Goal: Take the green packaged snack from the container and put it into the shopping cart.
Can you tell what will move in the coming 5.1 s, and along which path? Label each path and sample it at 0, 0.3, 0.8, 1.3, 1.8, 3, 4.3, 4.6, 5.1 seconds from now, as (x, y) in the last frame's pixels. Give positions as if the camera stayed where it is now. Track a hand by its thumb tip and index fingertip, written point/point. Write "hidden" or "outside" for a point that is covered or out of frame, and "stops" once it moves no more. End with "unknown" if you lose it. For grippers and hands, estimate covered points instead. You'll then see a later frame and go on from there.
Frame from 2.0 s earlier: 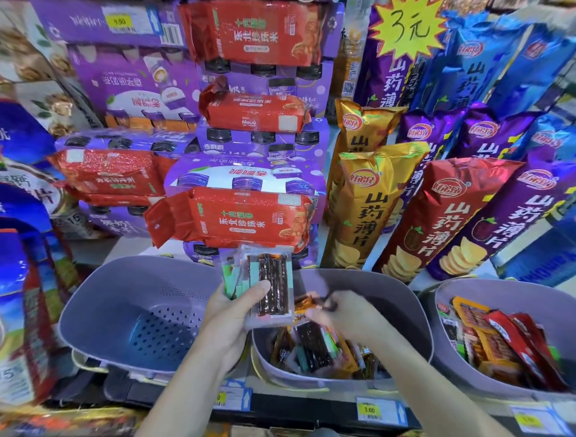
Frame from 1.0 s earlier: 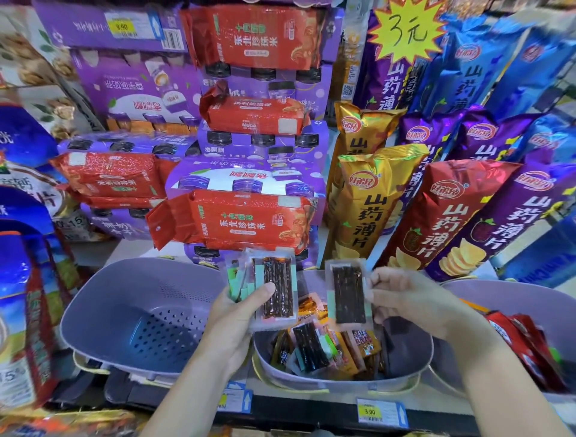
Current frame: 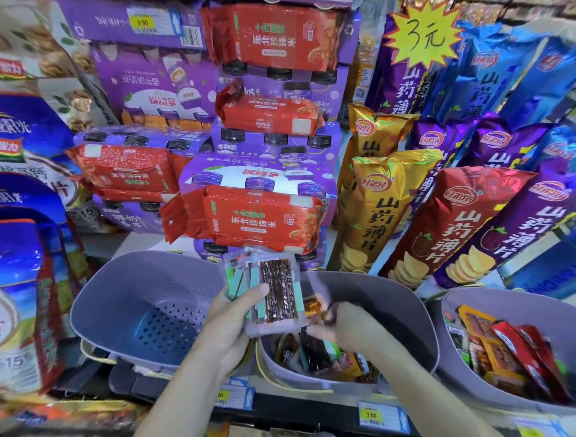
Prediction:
stack of green-edged dark snack packets: (266, 290) (266, 291) (271, 291) (275, 295) (270, 291) (260, 292) outside outside outside
green-edged dark snack packet: (317, 349) (322, 341) (346, 292) (305, 291) (276, 288) (267, 289) hidden hidden outside
snack packet with bright green label: (341, 349) (341, 349) (341, 349) (341, 349) (341, 349) (365, 300) outside outside outside
left hand: (268, 293)/(266, 278) (269, 292)/(264, 278) (275, 292)/(269, 276) (290, 292)/(287, 281) (278, 293)/(269, 279) (270, 297)/(260, 281) unknown
right hand: (309, 330)/(322, 334) (323, 347)/(332, 335) (347, 305)/(340, 294) (300, 294)/(304, 290) (318, 303)/(327, 307) (360, 299)/(356, 291) outside outside outside

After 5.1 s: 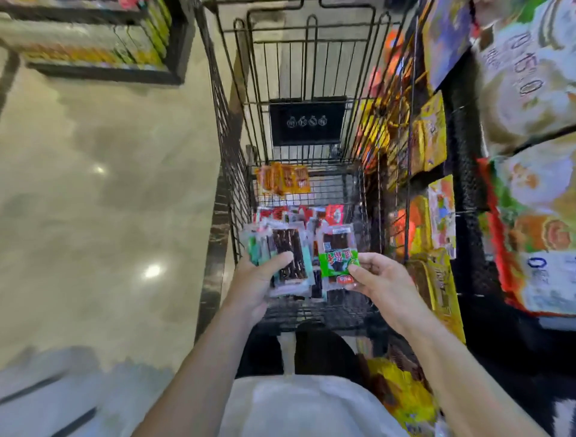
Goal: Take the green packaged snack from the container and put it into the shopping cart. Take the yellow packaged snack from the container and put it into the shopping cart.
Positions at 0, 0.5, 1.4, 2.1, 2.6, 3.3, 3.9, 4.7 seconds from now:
stack of green-edged dark snack packets: (281, 256) (285, 272) (288, 281) (304, 283) (304, 283) hidden hidden hidden
green-edged dark snack packet: (290, 255) (293, 269) (299, 283) (315, 282) (315, 282) hidden hidden hidden
snack packet with bright green label: (338, 257) (317, 274) (321, 283) (336, 281) (336, 281) hidden hidden hidden
left hand: (295, 258)/(279, 242) (296, 268)/(282, 265) (297, 290)/(261, 275) (292, 287)/(276, 271) (284, 292)/(282, 242) outside outside outside
right hand: (348, 268)/(345, 261) (325, 280)/(323, 273) (318, 292)/(330, 285) (331, 293)/(345, 274) (362, 359)/(411, 326) outside outside outside

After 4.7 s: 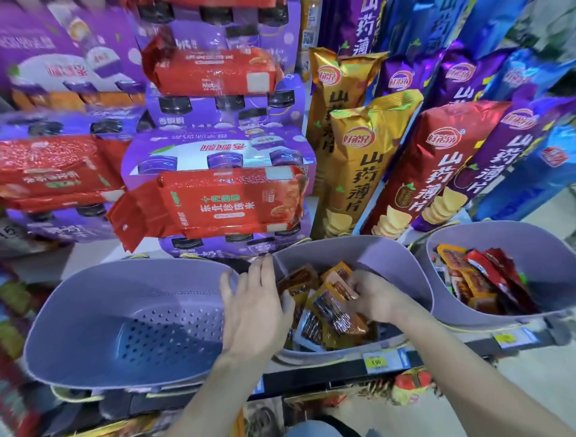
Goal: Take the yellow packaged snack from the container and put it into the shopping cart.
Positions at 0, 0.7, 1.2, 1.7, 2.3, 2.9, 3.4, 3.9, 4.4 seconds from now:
bunch of yellow snack packets: (336, 309) (309, 288) (277, 291) (285, 287) (280, 286) (275, 287) (299, 290) (282, 294) (283, 293)
yellow snack packet: hidden hidden (347, 288) (351, 266) (283, 281) (278, 284) hidden hidden hidden
yellow snack packet: hidden hidden hidden hidden hidden (339, 294) (318, 287) (296, 288) (297, 288)
left hand: (284, 285)/(265, 253) (321, 271)/(326, 263) (285, 271)/(288, 269) (288, 257)/(293, 263) (293, 266)/(293, 264) (287, 269)/(285, 267) (325, 273)/(318, 268) (303, 281)/(297, 275) (304, 278)/(293, 271)
right hand: (340, 307)/(349, 296) (323, 281)/(318, 269) (345, 287)/(354, 275) (357, 271)/(358, 267) (331, 275)/(333, 270) (352, 279)/(356, 276) (321, 257)/(318, 251) (362, 298)/(358, 289) (352, 294)/(356, 292)

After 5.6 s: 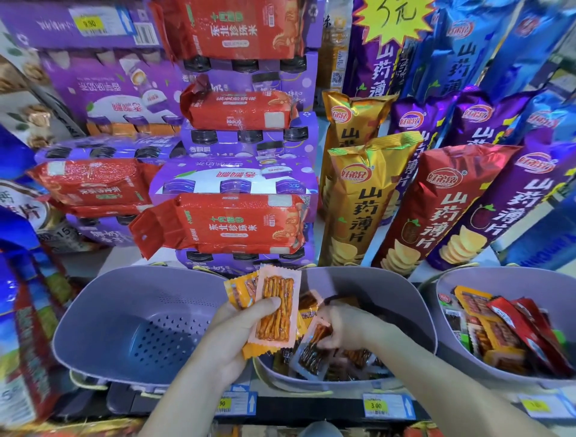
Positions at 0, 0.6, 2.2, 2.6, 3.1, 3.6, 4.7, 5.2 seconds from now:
bunch of yellow snack packets: (258, 314) (262, 310) (269, 309) (265, 307) (273, 305) (281, 302) (270, 299) (271, 298)
pale-edged orange snack packet: (275, 306) (280, 305) (268, 293) (265, 292) hidden hidden hidden hidden
pale-edged orange snack packet: (314, 349) (346, 326) (290, 301) (288, 301) (285, 294) (283, 287) (252, 283) (253, 282)
pair of orange and yellow snack packets: hidden hidden (350, 340) (355, 337) (338, 323) (316, 304) (289, 297) (289, 295)
right hand: (318, 345)/(319, 323) (345, 291)/(335, 292) (346, 324)/(357, 289) (346, 325)/(348, 307) unknown

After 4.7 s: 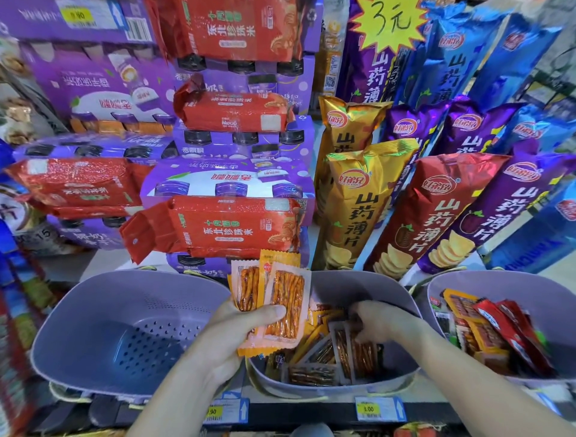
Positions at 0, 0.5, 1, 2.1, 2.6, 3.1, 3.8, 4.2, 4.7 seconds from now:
bunch of yellow snack packets: (265, 305) (266, 303) (268, 301) hidden hidden hidden outside outside outside
pale-edged orange snack packet: (248, 288) (248, 287) (249, 285) hidden hidden hidden outside outside hidden
pair of orange and yellow snack packets: (284, 302) (285, 301) (287, 299) hidden hidden outside outside outside outside
pair of pale-edged orange snack packets: (355, 351) (355, 351) (350, 356) (285, 335) outside outside outside outside outside
right hand: (359, 336)/(350, 321) (352, 338)/(345, 320) (339, 346)/(332, 334) (276, 306)/(260, 300) outside outside outside outside outside

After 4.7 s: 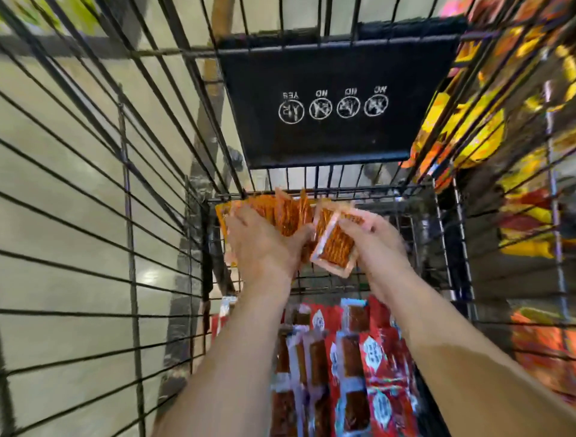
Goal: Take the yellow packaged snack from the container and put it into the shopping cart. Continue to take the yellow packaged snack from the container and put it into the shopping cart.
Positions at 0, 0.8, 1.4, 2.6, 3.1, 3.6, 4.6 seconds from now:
bunch of yellow snack packets: (275, 221) (270, 239) (270, 239) hidden hidden hidden hidden
pair of orange and yellow snack packets: (290, 216) (289, 279) hidden hidden hidden hidden hidden
left hand: (312, 223)/(254, 208) outside/(203, 430) unknown
right hand: (342, 223)/(341, 218) outside/(492, 402) unknown

